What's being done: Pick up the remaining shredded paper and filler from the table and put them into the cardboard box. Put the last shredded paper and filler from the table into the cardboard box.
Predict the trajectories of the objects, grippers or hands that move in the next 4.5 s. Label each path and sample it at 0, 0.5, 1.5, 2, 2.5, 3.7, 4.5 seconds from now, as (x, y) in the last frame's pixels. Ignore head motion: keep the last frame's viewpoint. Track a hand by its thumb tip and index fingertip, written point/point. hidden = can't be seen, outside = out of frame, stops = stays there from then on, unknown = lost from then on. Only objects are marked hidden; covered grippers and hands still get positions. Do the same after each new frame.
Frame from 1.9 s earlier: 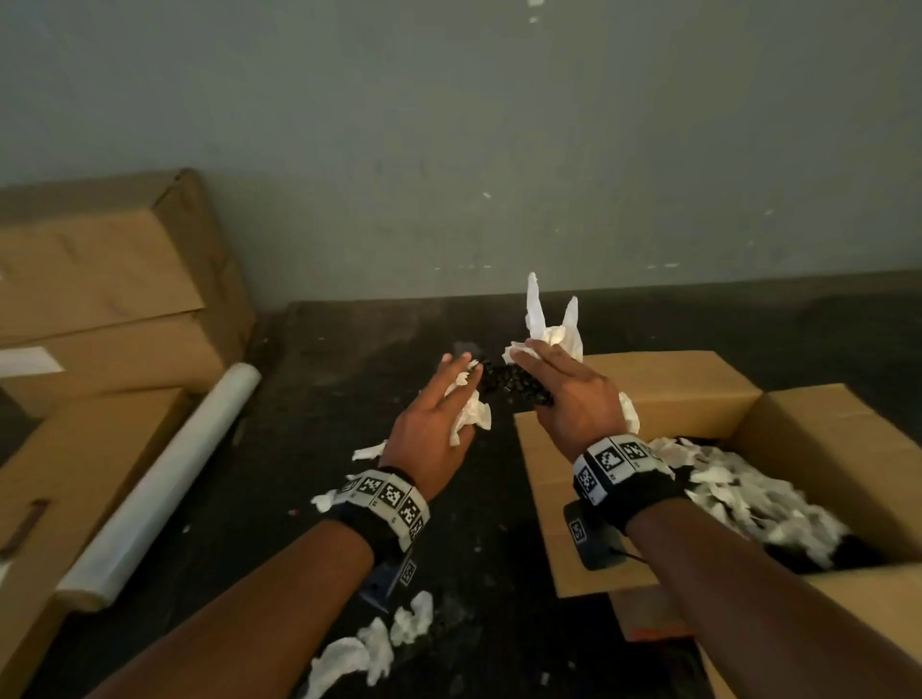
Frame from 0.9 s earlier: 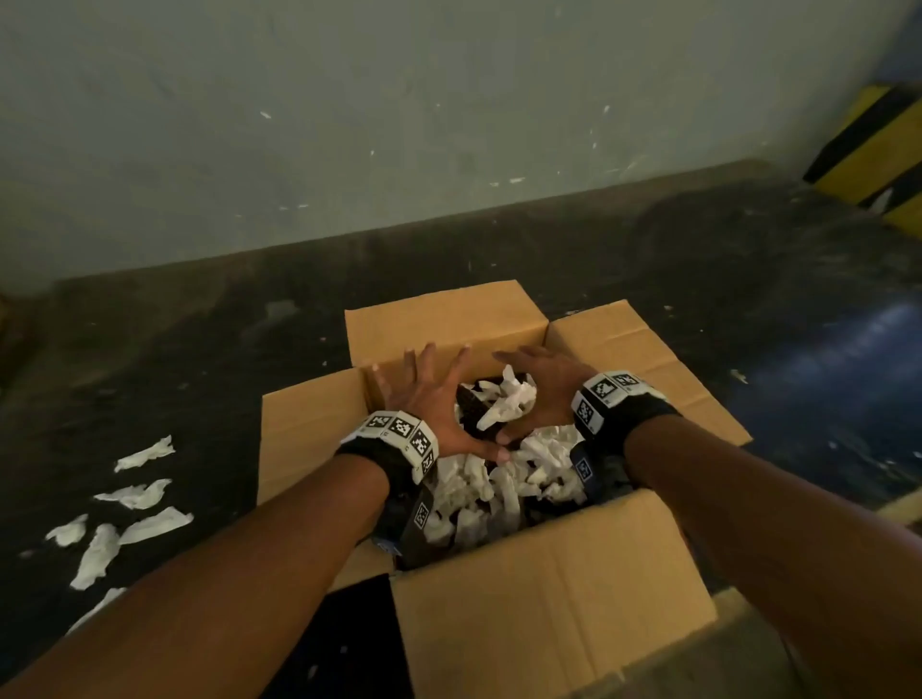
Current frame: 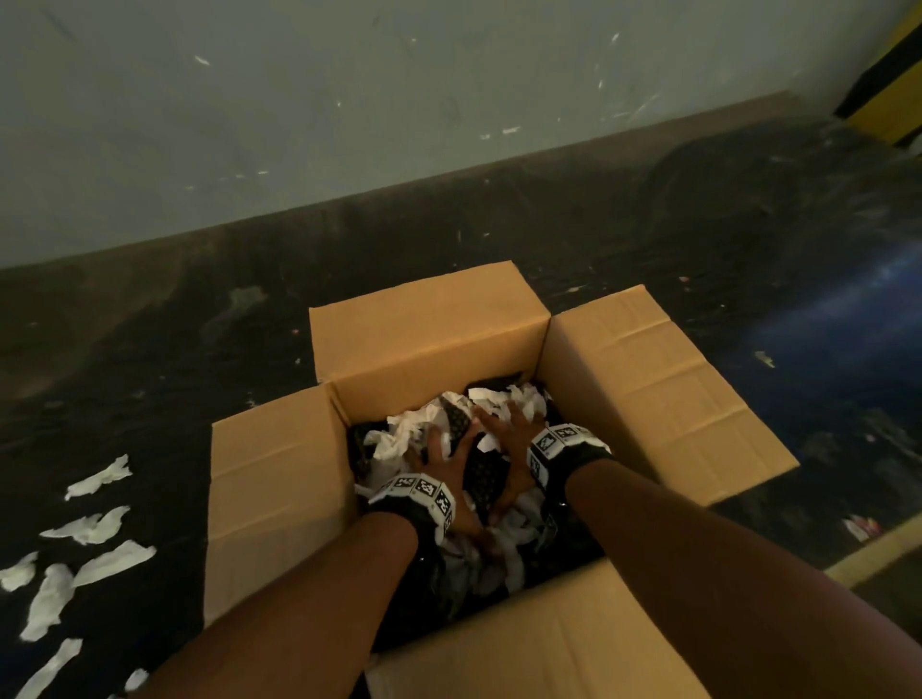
small clump of crumpled white paper: outside outside outside outside outside (129, 673) outside
handful of torn white paper strips: (75, 555) (75, 555) (75, 555) (75, 555) (75, 555) (85, 568) outside
left hand: (500, 540)/(476, 419) (485, 457)/(462, 353) outside outside outside/(15, 613) (97, 581)/(127, 539) outside
right hand: (496, 508)/(477, 398) (482, 461)/(472, 348) outside outside outside/(98, 681) (156, 676)/(131, 644) outside

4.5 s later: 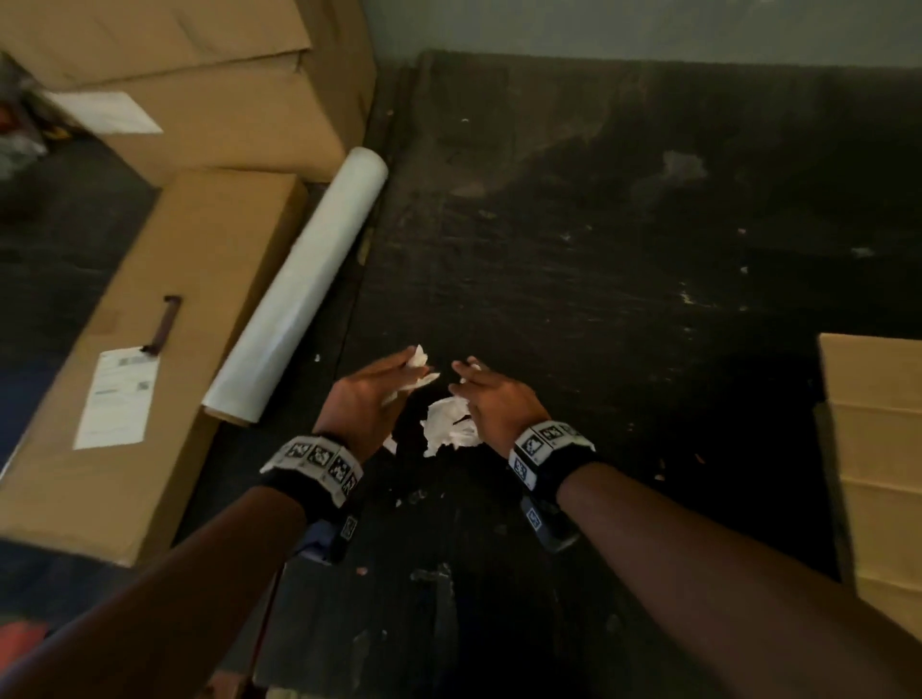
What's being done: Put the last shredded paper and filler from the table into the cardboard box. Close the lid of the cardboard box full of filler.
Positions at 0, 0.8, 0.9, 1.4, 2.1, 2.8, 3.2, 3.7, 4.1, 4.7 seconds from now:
small clump of crumpled white paper: (452, 422) (478, 470) (488, 477) (549, 406) outside hidden hidden hidden hidden hidden
handful of torn white paper strips: (408, 383) (428, 436) (432, 439) (469, 388) outside hidden hidden hidden hidden hidden
Glodway cardboard box: (879, 468) (879, 468) (879, 468) (879, 468) (879, 468) (879, 468) (879, 468) (879, 468) (879, 468) outside
left hand: (403, 395)/(426, 365) (415, 448)/(448, 398) (415, 452)/(451, 404) (445, 408)/(494, 369) outside outside outside outside outside outside
right hand: (475, 404)/(448, 380) (514, 480)/(477, 441) (522, 481)/(486, 442) (603, 435)/(563, 381) outside outside outside outside outside outside

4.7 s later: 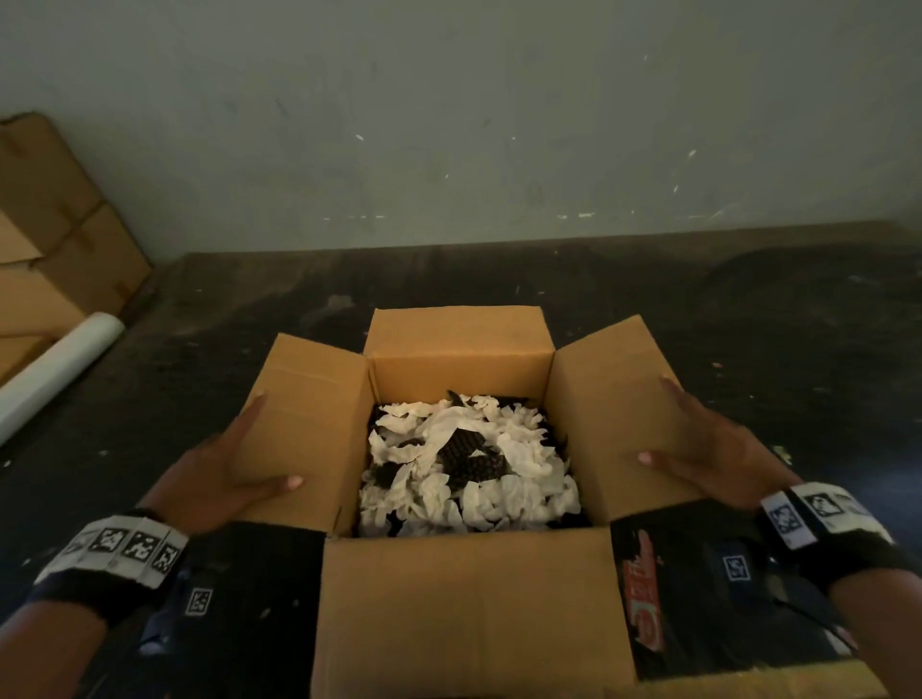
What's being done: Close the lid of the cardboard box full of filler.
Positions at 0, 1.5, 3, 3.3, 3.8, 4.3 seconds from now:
Glodway cardboard box: (465, 476) (466, 458) (481, 461) (471, 463) (413, 466) (405, 487)
left hand: (300, 480)/(260, 390) (371, 463)/(397, 441) (420, 511)/(370, 416) (412, 474)/(356, 398) (345, 485)/(287, 407) (329, 504)/(280, 422)
right hand: (642, 459)/(666, 373) (590, 523)/(574, 470) (539, 370)/(550, 327) (532, 457)/(549, 397) (476, 455)/(500, 390) (456, 474)/(487, 408)

